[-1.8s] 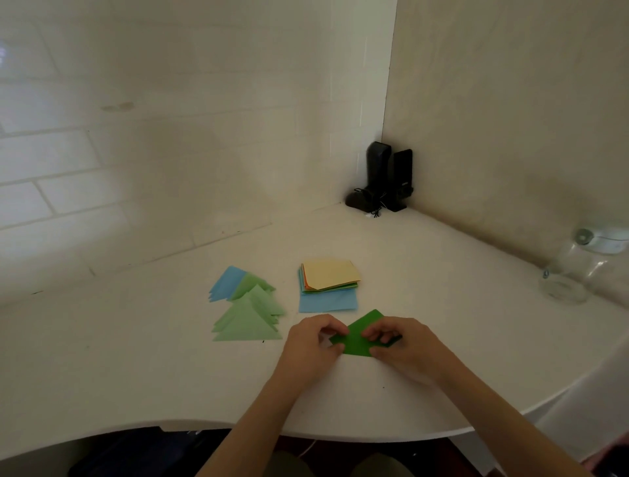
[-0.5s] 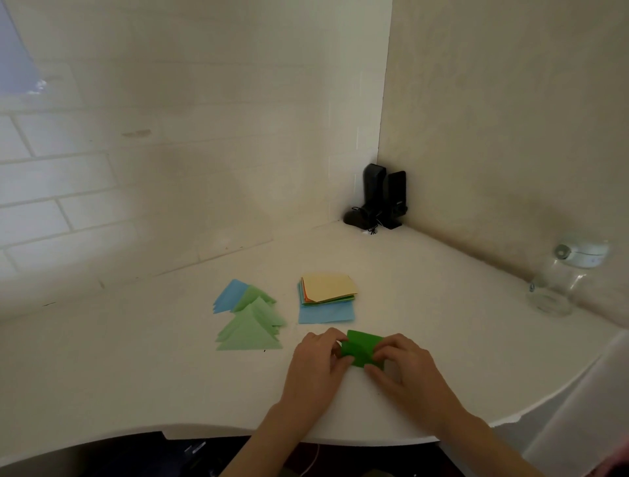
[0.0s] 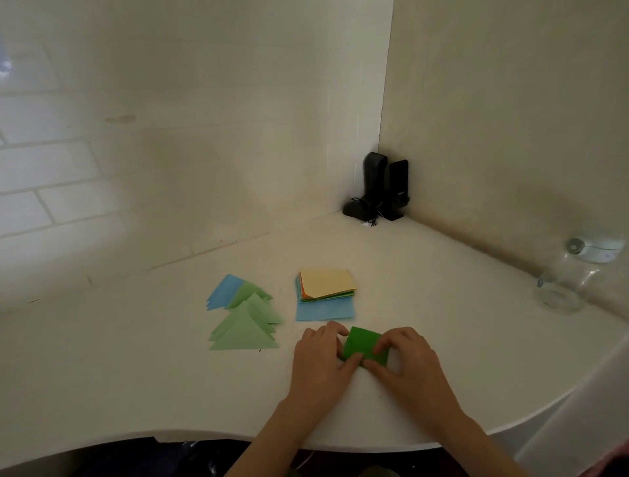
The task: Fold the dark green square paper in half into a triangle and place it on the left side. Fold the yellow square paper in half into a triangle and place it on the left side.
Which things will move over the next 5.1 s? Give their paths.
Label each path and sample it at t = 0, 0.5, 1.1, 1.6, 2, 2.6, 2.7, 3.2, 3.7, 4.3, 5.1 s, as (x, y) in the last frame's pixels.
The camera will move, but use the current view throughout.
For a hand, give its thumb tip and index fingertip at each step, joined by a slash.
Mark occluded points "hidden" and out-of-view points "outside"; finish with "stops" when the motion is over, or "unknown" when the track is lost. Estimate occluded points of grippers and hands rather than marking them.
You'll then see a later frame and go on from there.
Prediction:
dark green paper: (365, 346) (368, 348) (363, 358) (342, 359) (342, 352) (340, 357) (341, 358) (344, 356) (283, 333) (251, 341) (242, 341)
yellow paper: (327, 282) (327, 282) (327, 282) (327, 282) (327, 282) (327, 282) (327, 282) (327, 282) (327, 282) (324, 278) (343, 317)
left hand: (363, 349)/(351, 330) (346, 353)/(352, 347) (383, 386)/(354, 370) (329, 371)/(332, 370) (338, 353)/(326, 351) (323, 353)/(319, 351) (317, 355)/(318, 353) (342, 350)/(331, 331) (269, 330)/(272, 322) (240, 344)/(232, 338) (304, 344)/(306, 334)
right hand: (363, 362)/(377, 353) (374, 365)/(372, 332) (389, 361)/(365, 351) (357, 366)/(355, 363) (346, 354)/(361, 364) (356, 362)/(369, 355) (359, 364)/(368, 356) (358, 362)/(368, 363) (341, 327)/(345, 315) (314, 292)/(312, 293) (354, 346)/(352, 342)

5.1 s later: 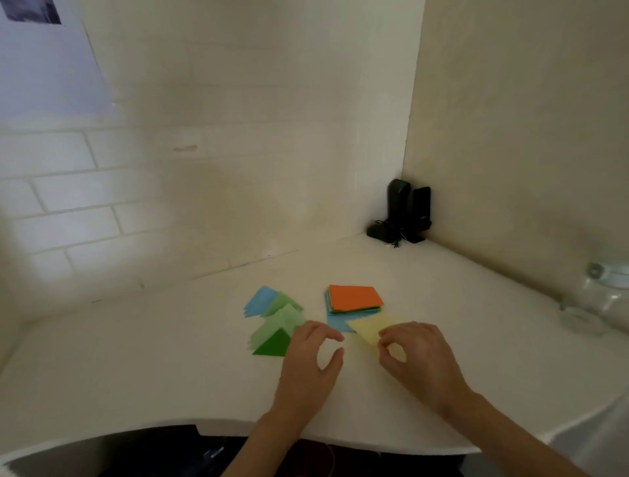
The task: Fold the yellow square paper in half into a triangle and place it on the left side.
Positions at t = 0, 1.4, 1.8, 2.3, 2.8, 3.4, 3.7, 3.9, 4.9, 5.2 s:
yellow paper: (374, 328) (394, 353) (394, 358) (394, 358) (394, 354) (392, 357) (394, 358) (400, 365) (366, 366) (365, 364)
left hand: (339, 348)/(342, 339) (371, 374)/(382, 356) (368, 382)/(388, 367) (385, 375)/(383, 376) (404, 370)/(382, 369) (379, 371)/(372, 362) (365, 370)/(381, 371) (363, 365)/(385, 376) (349, 377)/(340, 376) (351, 366)/(338, 368)
right hand: (384, 355)/(382, 350) (396, 388)/(397, 378) (400, 382)/(402, 382) (414, 393)/(412, 387) (402, 376)/(417, 385) (402, 376)/(406, 362) (405, 380)/(403, 358) (408, 351)/(402, 346) (387, 379)/(386, 374) (379, 368)/(397, 379)

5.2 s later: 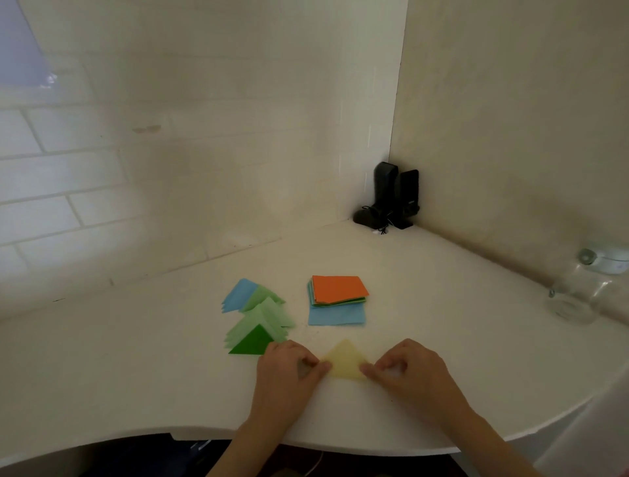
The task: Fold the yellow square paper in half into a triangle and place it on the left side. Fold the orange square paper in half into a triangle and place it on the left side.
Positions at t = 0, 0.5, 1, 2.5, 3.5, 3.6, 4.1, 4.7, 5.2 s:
yellow paper: (346, 362) (344, 363) (345, 366) (267, 337) (262, 335) stops
orange paper: (339, 288) (339, 288) (339, 288) (337, 286) (374, 338) (375, 346) (377, 345) (373, 350) (367, 359)
left hand: (332, 363)/(319, 366) (336, 357)/(318, 359) (312, 363)/(317, 361) (251, 336)/(255, 326) (346, 356)/(350, 342) (363, 365)/(362, 351) (373, 367)/(363, 363) (355, 367)/(361, 357) (348, 376)/(361, 362)
right hand: (361, 365)/(379, 376) (352, 364)/(380, 372) (370, 373)/(383, 367) (327, 301)/(327, 300) (375, 358)/(367, 350) (375, 370)/(369, 362) (373, 371)/(379, 375) (377, 373)/(374, 360) (365, 374)/(373, 373)

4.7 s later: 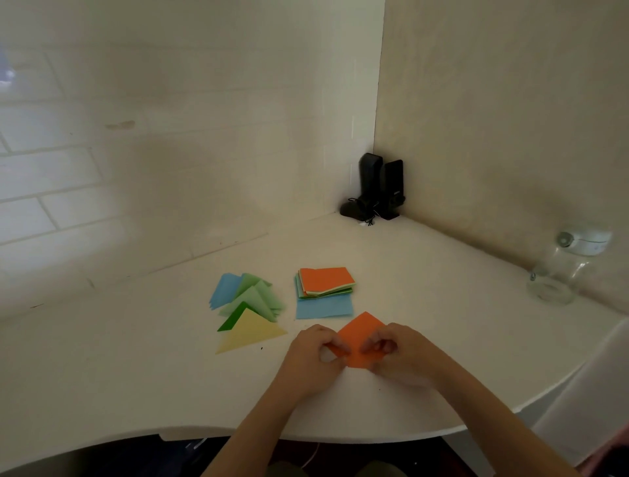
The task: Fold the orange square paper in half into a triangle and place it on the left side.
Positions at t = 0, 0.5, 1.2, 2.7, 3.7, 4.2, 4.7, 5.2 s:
orange paper: (361, 340) (354, 349) (355, 348) (368, 354) (347, 345) (346, 351) (348, 351) (345, 346)
left hand: (343, 358)/(349, 348) (336, 367)/(349, 352) (352, 359)/(339, 353) (387, 383)/(361, 374) (347, 343)/(321, 355) (331, 344)/(317, 345) (319, 341)/(325, 330) (342, 349)/(336, 343)
right hand: (365, 362)/(362, 350) (353, 364)/(361, 362) (367, 369)/(371, 368) (382, 365)/(376, 356) (353, 343)/(374, 355) (361, 349)/(372, 337) (376, 356)/(376, 346) (375, 350)/(374, 340)

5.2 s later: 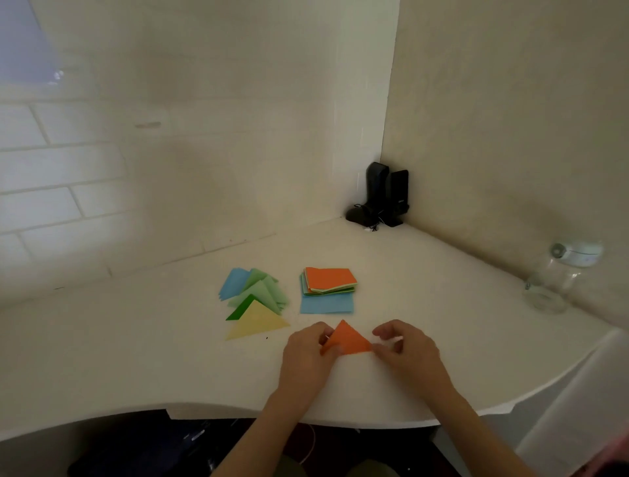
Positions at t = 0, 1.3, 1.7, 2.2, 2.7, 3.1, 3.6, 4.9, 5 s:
orange paper: (345, 340) (253, 322) stops
orange paper: (329, 278) (323, 278) (343, 301) (362, 329) (358, 329) (357, 333) (355, 344) (366, 346) (367, 347)
left hand: (342, 342)/(337, 336) (241, 319)/(233, 308) (315, 324)/(314, 310) (356, 350)/(349, 343) (351, 344)/(345, 337) (333, 342)/(342, 337) (339, 359)/(351, 349) (353, 348)/(349, 334) (347, 347)/(352, 343)
right hand: (373, 345)/(373, 335) (332, 291)/(329, 295) (355, 318)/(354, 316) (358, 351)/(361, 352) (350, 350)/(360, 338) (358, 351)/(355, 339) (358, 350)/(362, 353) (365, 357)/(370, 333) (367, 360)/(369, 333)

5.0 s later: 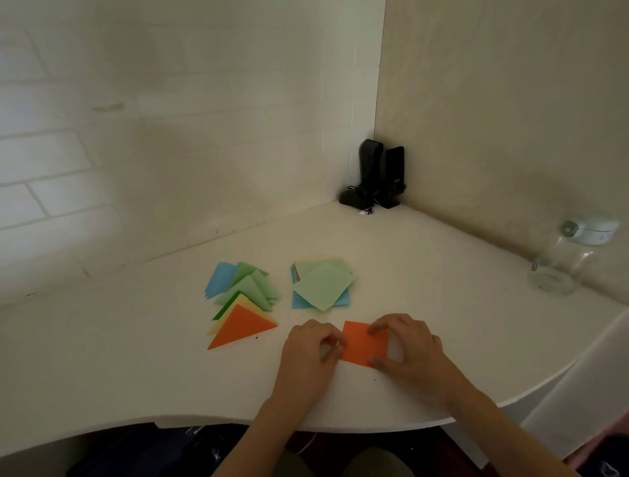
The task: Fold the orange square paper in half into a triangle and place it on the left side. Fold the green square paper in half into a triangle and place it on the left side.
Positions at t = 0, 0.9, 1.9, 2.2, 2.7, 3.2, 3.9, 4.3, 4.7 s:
orange paper: (365, 343) (344, 350) (334, 348) (335, 349) (339, 349) (271, 336) (251, 342) (237, 339) (237, 339)
light green paper: (323, 286) (323, 286) (323, 286) (323, 286) (323, 286) (323, 286) (334, 294) (355, 326) (349, 322)
left hand: (343, 344)/(348, 339) (336, 368)/(339, 364) (331, 337)/(318, 339) (319, 342)/(310, 341) (327, 338)/(321, 319) (253, 335)/(259, 331) (240, 332)/(244, 327) (341, 354)/(344, 340) (346, 350)/(338, 350)
right hand: (365, 357)/(366, 328) (357, 358)/(349, 354) (342, 344)/(361, 346) (354, 351)/(363, 340) (356, 349)/(361, 348) (343, 324)/(345, 305) (349, 318)/(348, 315) (359, 355)/(362, 357) (352, 347)/(358, 350)

